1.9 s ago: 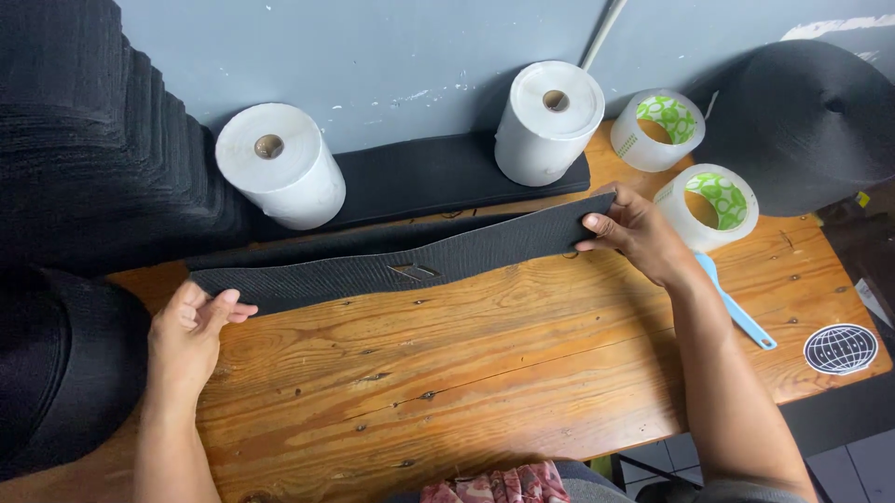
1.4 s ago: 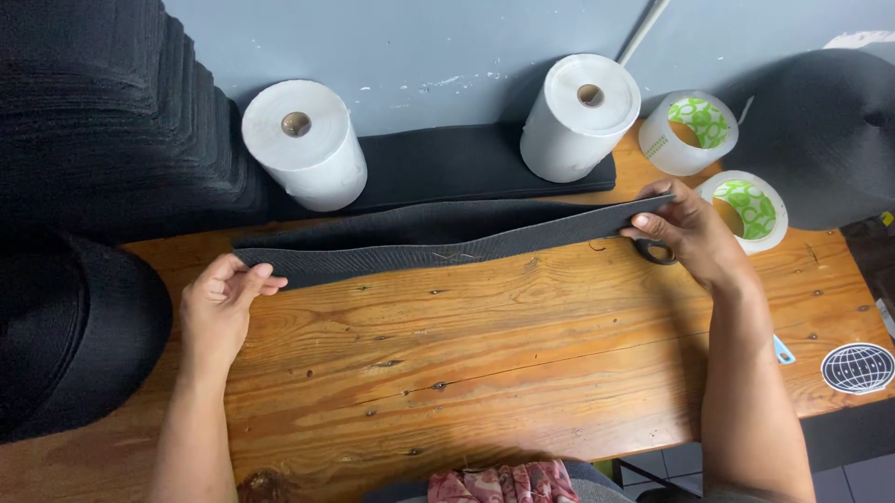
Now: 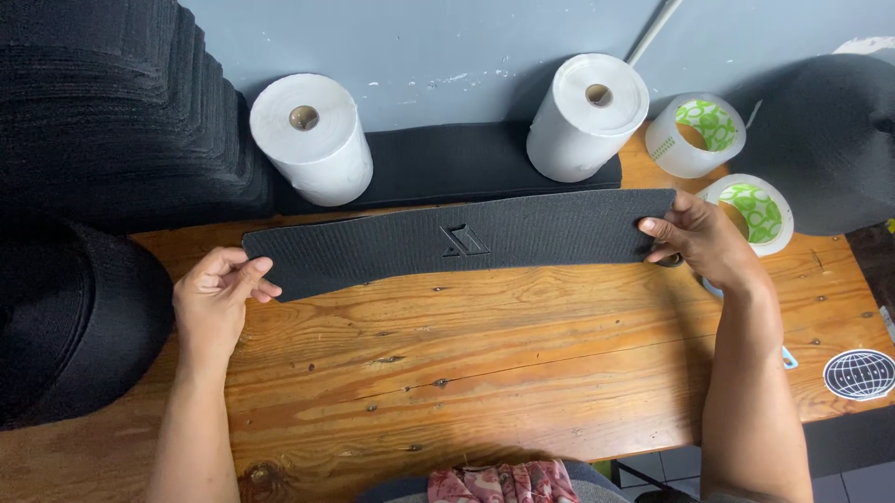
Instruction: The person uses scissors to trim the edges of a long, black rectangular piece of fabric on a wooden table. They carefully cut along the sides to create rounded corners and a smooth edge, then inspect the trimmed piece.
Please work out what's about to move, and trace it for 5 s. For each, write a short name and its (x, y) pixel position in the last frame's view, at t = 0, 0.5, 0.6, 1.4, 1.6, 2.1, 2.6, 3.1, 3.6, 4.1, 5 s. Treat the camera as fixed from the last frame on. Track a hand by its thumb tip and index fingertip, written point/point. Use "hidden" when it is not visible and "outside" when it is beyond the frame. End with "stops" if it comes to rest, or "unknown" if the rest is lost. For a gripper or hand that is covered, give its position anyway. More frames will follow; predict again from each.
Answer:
long black fabric strip with logo: (460, 238) (460, 238) (460, 238) (433, 247) (432, 243) (437, 243) (444, 249) (441, 262) (446, 254) (472, 236) (476, 244)
left hand: (267, 261)/(251, 266) (263, 261)/(256, 255) (263, 261)/(256, 256) (236, 253)/(236, 251) (234, 253)/(230, 253) (238, 253)/(230, 256) (235, 255)/(232, 256) (244, 264)/(242, 271) (250, 262)/(246, 262) (265, 255)/(266, 253) (280, 257)/(280, 258)
right hand: (642, 225)/(656, 225) (640, 229)/(647, 223) (641, 231)/(654, 227) (628, 218)/(624, 224) (626, 218)/(648, 231) (634, 217)/(642, 224) (644, 215)/(654, 224) (625, 227)/(653, 242) (633, 219)/(649, 232) (668, 194)/(665, 193) (652, 209)/(652, 210)

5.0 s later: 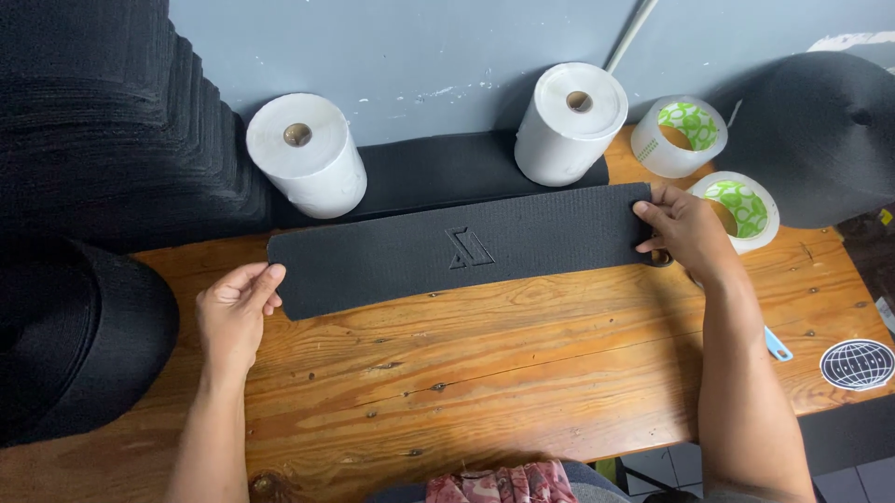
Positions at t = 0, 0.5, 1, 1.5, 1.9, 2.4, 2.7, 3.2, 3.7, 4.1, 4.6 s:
long black fabric strip with logo: (467, 247) (468, 247) (470, 247) (470, 246) (471, 246) (471, 246) (470, 248) (445, 262) (430, 245) (421, 241) (418, 231)
left hand: (278, 266)/(279, 267) (281, 269)/(279, 265) (282, 269)/(281, 273) (284, 271)/(281, 270) (283, 271)/(278, 276) (281, 270)/(282, 275) (280, 271)/(278, 263) (254, 276)/(256, 278) (237, 267)/(237, 269) (223, 262)/(218, 262) (204, 255)/(198, 261)
right hand: (637, 207)/(639, 208) (640, 204)/(642, 209) (640, 206)/(633, 199) (644, 205)/(638, 205) (645, 204)/(638, 205) (643, 205)/(639, 206) (640, 206)/(650, 218) (622, 230)/(640, 240) (618, 208)/(637, 218) (606, 207)/(627, 214) (626, 189)/(637, 198)

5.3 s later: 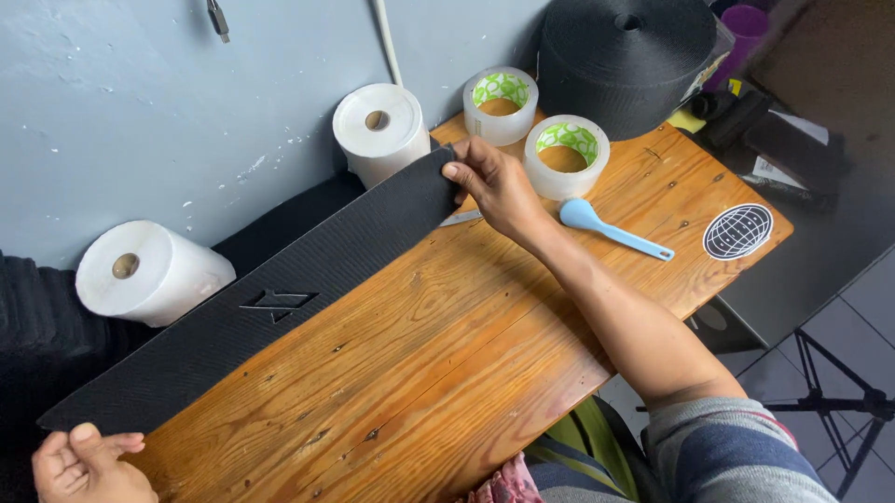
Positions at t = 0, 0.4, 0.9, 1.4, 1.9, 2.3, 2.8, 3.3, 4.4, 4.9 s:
long black fabric strip with logo: (277, 299) (282, 300) (285, 307) (304, 316) (301, 320) (302, 326) (310, 329) (331, 345) (312, 451) (303, 444)
left hand: (75, 421)/(69, 429) (83, 415)/(62, 421) (95, 417)/(87, 420) (127, 414)/(130, 419) (127, 418)/(128, 422) (128, 425)/(129, 429) (136, 429)/(141, 434) (165, 449)/(170, 462) (340, 329)/(341, 344) (322, 339)/(294, 374)
right hand: (447, 165)/(457, 172) (445, 174)/(452, 180) (443, 198)/(451, 200) (449, 204)/(471, 206) (440, 213)/(435, 213) (441, 217)/(451, 220) (446, 219)/(471, 216) (455, 223)/(479, 220) (380, 306)/(384, 311) (347, 307)/(347, 305)

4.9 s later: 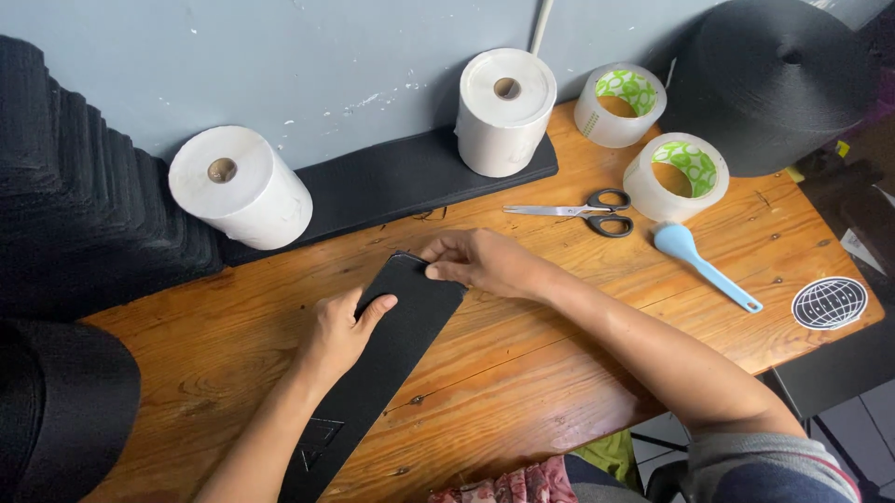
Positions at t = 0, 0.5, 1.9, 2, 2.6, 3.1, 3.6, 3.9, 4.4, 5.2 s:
long black fabric strip with logo: (355, 391) (353, 387) (355, 391) (353, 392) (350, 392) (344, 385) (330, 375) (329, 377) (340, 393) (340, 386)
black-handled scissors: (578, 211) (578, 211) (578, 211) (578, 211) (546, 226) (525, 227) (497, 226) stops
left hand: (392, 294)/(355, 321) (386, 296)/(367, 307) (388, 302)/(365, 309) (385, 302)/(369, 306) (381, 302)/(372, 303) (374, 296)/(361, 303) (358, 272)/(338, 305) (362, 275)/(341, 307) (385, 288)/(362, 317) (378, 295)/(395, 284)
right hand: (427, 270)/(424, 267) (461, 290)/(472, 294) (484, 278)/(482, 279) (539, 242)/(538, 231) (578, 234)/(573, 210) (554, 244)/(563, 224) (518, 246)/(521, 240) (530, 244)/(541, 222) (439, 288)/(446, 301) (432, 287)/(436, 301)

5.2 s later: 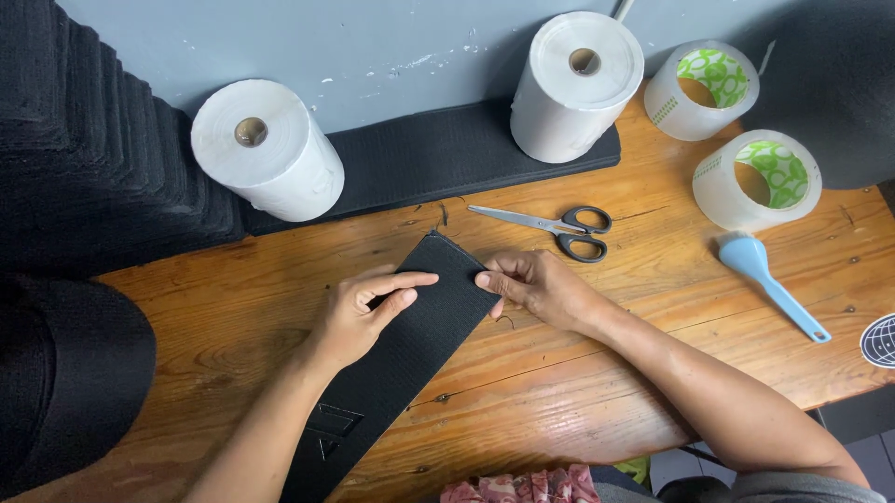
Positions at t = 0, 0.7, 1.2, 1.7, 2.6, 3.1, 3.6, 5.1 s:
long black fabric strip with logo: (368, 383) (367, 383) (367, 383) (359, 377) (344, 370) stops
black-handled scissors: (552, 226) (552, 226) (552, 226) (547, 223) (533, 229) (525, 278) (518, 288) (509, 283)
left hand: (416, 289)/(435, 278) (417, 288)/(434, 276) (416, 286)/(432, 275) (405, 279)/(422, 266) (381, 269)/(395, 256) (374, 266)/(390, 255) (378, 266)/(392, 257) (380, 268)/(395, 261)
right hand: (471, 282)/(474, 297) (484, 281)/(487, 294) (509, 269)/(508, 265) (576, 233)/(588, 218) (549, 264)/(549, 260) (534, 333)/(556, 318) (530, 342)/(558, 329) (524, 330)/(554, 317)

